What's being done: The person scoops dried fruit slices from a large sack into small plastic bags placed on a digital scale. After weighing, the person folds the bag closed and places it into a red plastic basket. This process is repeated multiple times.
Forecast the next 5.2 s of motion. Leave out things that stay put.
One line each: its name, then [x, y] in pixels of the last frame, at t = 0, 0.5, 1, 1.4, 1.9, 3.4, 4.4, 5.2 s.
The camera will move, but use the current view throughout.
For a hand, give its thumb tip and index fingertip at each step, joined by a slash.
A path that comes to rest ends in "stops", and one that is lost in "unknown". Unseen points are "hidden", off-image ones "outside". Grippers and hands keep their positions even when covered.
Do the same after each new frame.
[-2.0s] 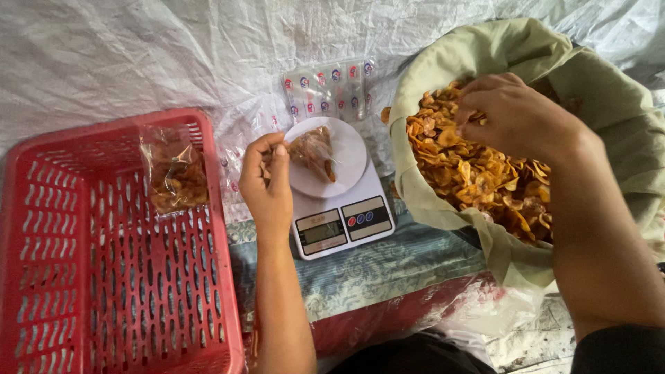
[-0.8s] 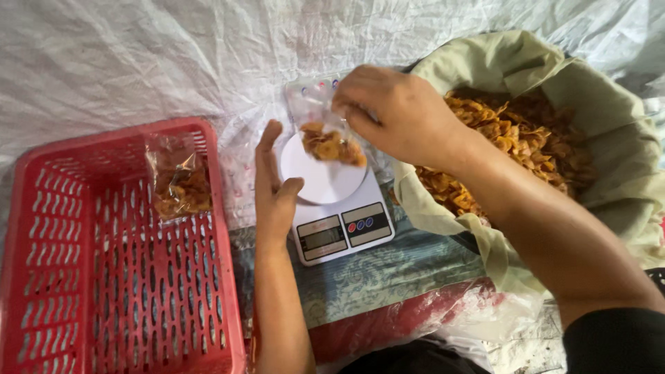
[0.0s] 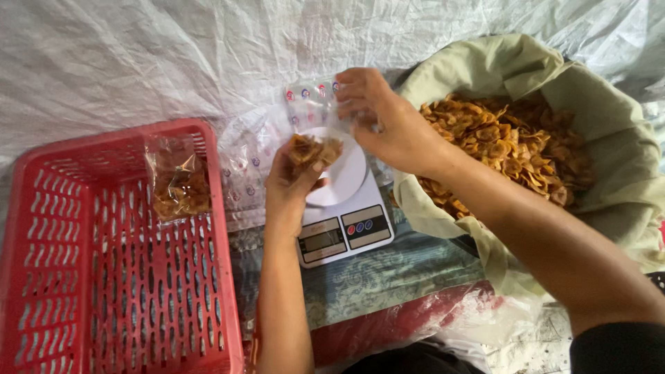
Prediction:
clear bag filled with dried fruit slices: [316, 145] [330, 142] [325, 154] [326, 157] [336, 150] [344, 150] [178, 206] [185, 203]
left hand: [318, 164]/[304, 141] [312, 160]/[299, 140] [333, 171]/[299, 134] [323, 170]/[304, 141] [338, 177]/[319, 141] [287, 156]/[298, 142] [297, 153]/[296, 145] [276, 160]/[273, 149]
right hand: [355, 123]/[344, 85] [346, 145]/[341, 136] [350, 147]/[353, 124] [348, 158]/[346, 149] [351, 145]/[354, 124] [354, 136]/[352, 126] [180, 183]/[174, 175] [354, 95]/[371, 83]

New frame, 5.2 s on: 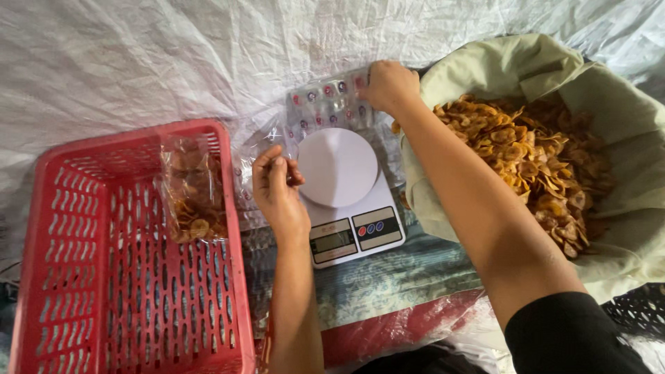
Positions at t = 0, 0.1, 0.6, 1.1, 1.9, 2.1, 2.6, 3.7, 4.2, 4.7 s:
pack of plastic bags with red and blue logos: [331, 104] [326, 101] [286, 103] [298, 90] [293, 141] [290, 146] [302, 147] [287, 137] [288, 104] [322, 89]
left hand: [280, 161]/[277, 150] [281, 159]/[279, 148] [281, 163]/[275, 151] [273, 155]/[260, 140] [278, 158]/[271, 145] [273, 159]/[268, 148] [282, 161]/[275, 147] [269, 158]/[265, 141] [258, 162]/[242, 142] [251, 166]/[241, 146]
right hand: [359, 95]/[377, 83] [357, 87]/[367, 82] [306, 83]/[306, 69] [329, 64]/[331, 65] [322, 102]/[325, 95] [323, 106]/[321, 102] [335, 108]/[325, 116] [407, 15]/[395, 13] [321, 88]/[317, 88] [335, 72]/[344, 62]

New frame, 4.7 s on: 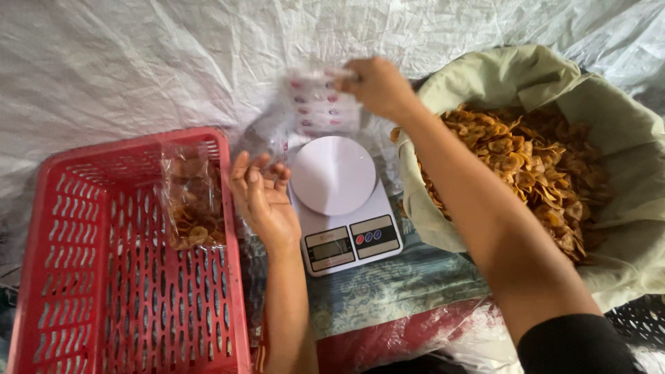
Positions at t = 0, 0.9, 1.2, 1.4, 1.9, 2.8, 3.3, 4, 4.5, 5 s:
small clear plastic bag: hidden [366, 133] [320, 175] [317, 180] [317, 186] [318, 165] [316, 168] [317, 163] [330, 172] [326, 171]
left hand: [254, 176]/[244, 156] [312, 171]/[301, 143] [282, 165]/[283, 155] [286, 170]/[283, 155] [299, 168]/[305, 180] [290, 166]/[292, 172] [306, 171]/[290, 156] [311, 174]/[307, 163] [313, 172]/[308, 171] [309, 172]/[303, 170]
right hand: [336, 85]/[345, 76] [346, 97]/[351, 63] [334, 155]/[339, 108] [339, 155]/[335, 110] [316, 188]/[311, 156] [331, 148]/[331, 142] [328, 160]/[325, 153] [343, 150]/[329, 134] [450, 124]/[450, 126] [434, 161]/[433, 142]

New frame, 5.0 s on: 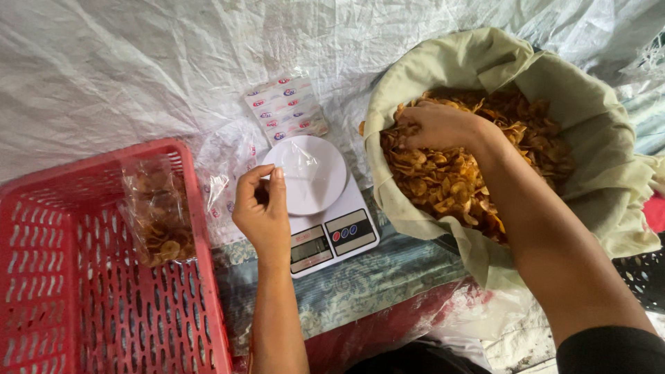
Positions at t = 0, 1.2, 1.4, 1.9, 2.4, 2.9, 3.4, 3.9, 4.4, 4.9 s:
small clear plastic bag: [296, 168] [297, 166] [297, 167] [298, 165] [301, 168] [298, 184] [295, 191] [297, 180] stops
pinch of dried fruit slices: hidden hidden hidden hidden [406, 93] [294, 169] [286, 180] [302, 152] hidden hidden
right hand: [407, 147]/[405, 127] [437, 114]/[431, 106] [411, 127]/[411, 116] [428, 110]/[426, 101] [407, 101]/[406, 91] [301, 173]/[295, 162] [295, 190]/[290, 171] [308, 171]/[306, 162] [315, 171]/[298, 158] [304, 178]/[310, 168]

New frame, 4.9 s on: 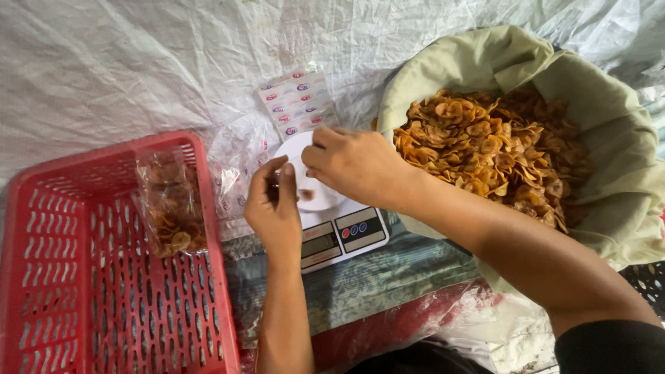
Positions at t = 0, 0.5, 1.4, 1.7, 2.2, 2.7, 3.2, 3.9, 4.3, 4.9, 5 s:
small clear plastic bag: [306, 177] [311, 168] [316, 166] [323, 170] [313, 179] [311, 171] [313, 169] [320, 170] [318, 169] [311, 177] [312, 172]
pinch of dried fruit slices: hidden hidden hidden [355, 144] [311, 165] hidden hidden hidden hidden hidden hidden
left hand: [288, 168]/[284, 160] [289, 168]/[282, 153] [291, 169]/[291, 161] [296, 167]/[297, 165] [296, 168]/[301, 160] [259, 173]/[248, 153] [280, 164]/[298, 153] [297, 165]/[311, 150] [298, 166]/[302, 152] [282, 170]/[282, 157] [285, 171]/[283, 157]
right hand: [315, 174]/[321, 165] [415, 111]/[422, 110] [450, 122]/[436, 105] [365, 152]/[356, 142] [324, 174]/[325, 168] [324, 162]/[323, 151] [322, 169]/[320, 155] [320, 168]/[309, 153] [321, 169]/[313, 154] [399, 89]/[396, 86] [425, 98]/[427, 102]

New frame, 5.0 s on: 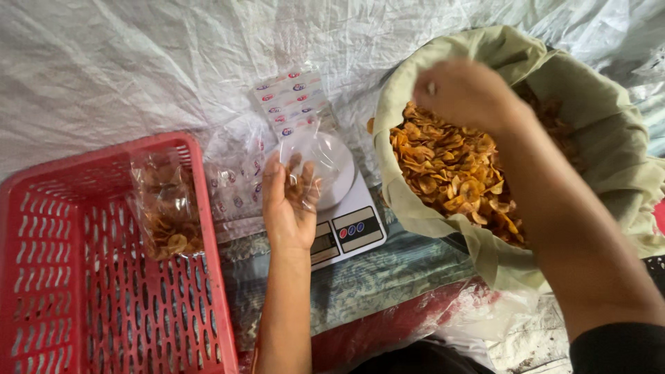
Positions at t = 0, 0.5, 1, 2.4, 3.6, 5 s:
small clear plastic bag: [306, 171] [312, 176] [318, 178] [298, 177] [298, 176] [307, 176]
pinch of dried fruit slices: hidden [410, 111] [345, 155] hidden hidden hidden
left hand: [278, 170]/[276, 156] [284, 167]/[294, 159] [280, 167]/[293, 157] [271, 172]/[281, 161] [273, 171]/[280, 161] [274, 170]/[289, 164]
right hand: [417, 96]/[418, 100] [416, 112]/[415, 108] [348, 157]/[349, 144] [423, 110]/[422, 104] [415, 136]/[408, 124] [404, 103]/[406, 104]

